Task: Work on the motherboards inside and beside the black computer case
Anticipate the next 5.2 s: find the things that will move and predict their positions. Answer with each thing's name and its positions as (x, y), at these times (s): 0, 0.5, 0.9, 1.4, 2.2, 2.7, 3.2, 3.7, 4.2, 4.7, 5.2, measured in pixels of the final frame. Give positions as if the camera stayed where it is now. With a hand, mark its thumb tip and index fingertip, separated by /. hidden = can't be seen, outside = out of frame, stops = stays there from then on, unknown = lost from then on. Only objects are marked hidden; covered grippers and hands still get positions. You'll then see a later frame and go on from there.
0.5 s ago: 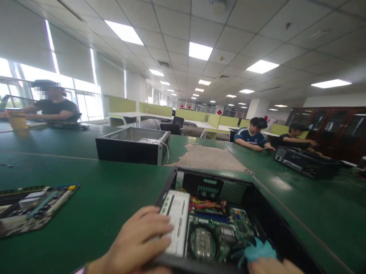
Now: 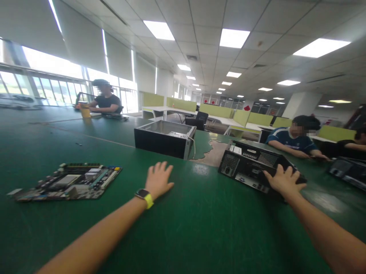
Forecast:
loose black motherboard: (73, 182) (85, 188) (131, 259) outside outside outside stops
left hand: (172, 183)/(171, 166) (126, 187)/(125, 185) (179, 258)/(181, 254) outside (189, 261)/(193, 259) (190, 261)/(195, 257) (187, 259)/(191, 259) stops
right hand: (265, 166)/(278, 163) (233, 236)/(232, 221) (224, 260)/(221, 248) (222, 269)/(219, 258) outside (228, 262)/outside (234, 259)/(226, 271) outside outside stops

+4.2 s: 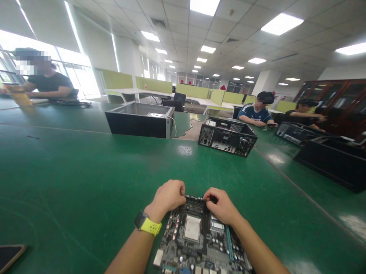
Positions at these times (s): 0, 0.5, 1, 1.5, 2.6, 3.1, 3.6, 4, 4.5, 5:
open black computer case with teal fan: (227, 137) (227, 137) (227, 137) (227, 137) (227, 137) (227, 137) (226, 135) (226, 136) (231, 146) (239, 182)
loose black motherboard: (200, 239) (200, 239) (200, 239) (200, 239) (192, 220) (87, 173) (68, 176) (48, 178) stops
left hand: (180, 198)/(182, 198) (179, 199)/(182, 199) (179, 199)/(182, 199) (179, 200)/(183, 199) (228, 260)/(233, 238) (118, 178)/(128, 170) unknown
right hand: (210, 203)/(205, 203) (210, 204)/(205, 203) (210, 203)/(206, 204) (210, 204)/(205, 203) (226, 179)/(224, 187) (233, 172)/(231, 177) (229, 136)/(232, 129) (219, 133)/(223, 131) (220, 140)/(226, 140) (245, 194)/(242, 189)

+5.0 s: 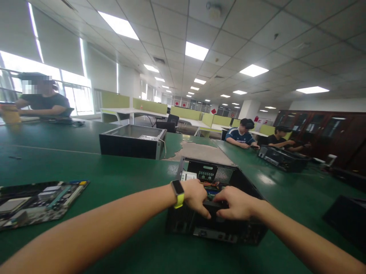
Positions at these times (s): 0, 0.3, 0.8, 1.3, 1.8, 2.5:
open black computer case with teal fan: (217, 204) (206, 229) (205, 233) stops
left hand: (210, 220)/(199, 204) outside/(176, 265) (194, 214)/(199, 211) unknown
right hand: (219, 216)/(219, 211) (203, 240)/(198, 237) (211, 218)/(209, 213) (211, 210)/(211, 209) (213, 210)/(211, 208) (212, 216)/(212, 208)

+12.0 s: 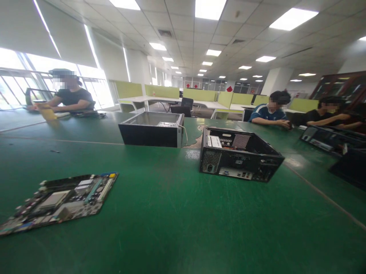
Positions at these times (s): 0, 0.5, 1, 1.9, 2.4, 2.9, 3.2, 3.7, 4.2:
open black computer case with teal fan: (238, 155) (238, 155) (238, 155) (237, 157) (244, 170) (251, 188) (259, 204) (266, 227) (268, 241)

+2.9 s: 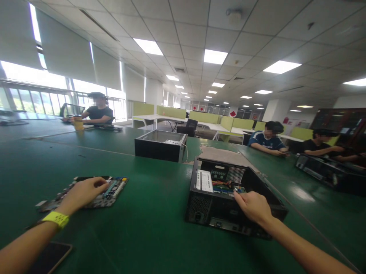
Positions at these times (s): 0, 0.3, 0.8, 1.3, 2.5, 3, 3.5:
open black computer case with teal fan: (233, 199) (236, 210) (237, 225) (235, 232) stops
left hand: (109, 182)/(105, 185) (112, 181)/(107, 184) (123, 180)/(118, 182) (176, 161)/(173, 161) unknown
right hand: (235, 193)/(243, 207) (237, 206)/(247, 225) (241, 225)/(253, 247) (245, 240)/(255, 265) (236, 213)/(236, 213) (237, 211)/(235, 209) (233, 210)/(233, 206)

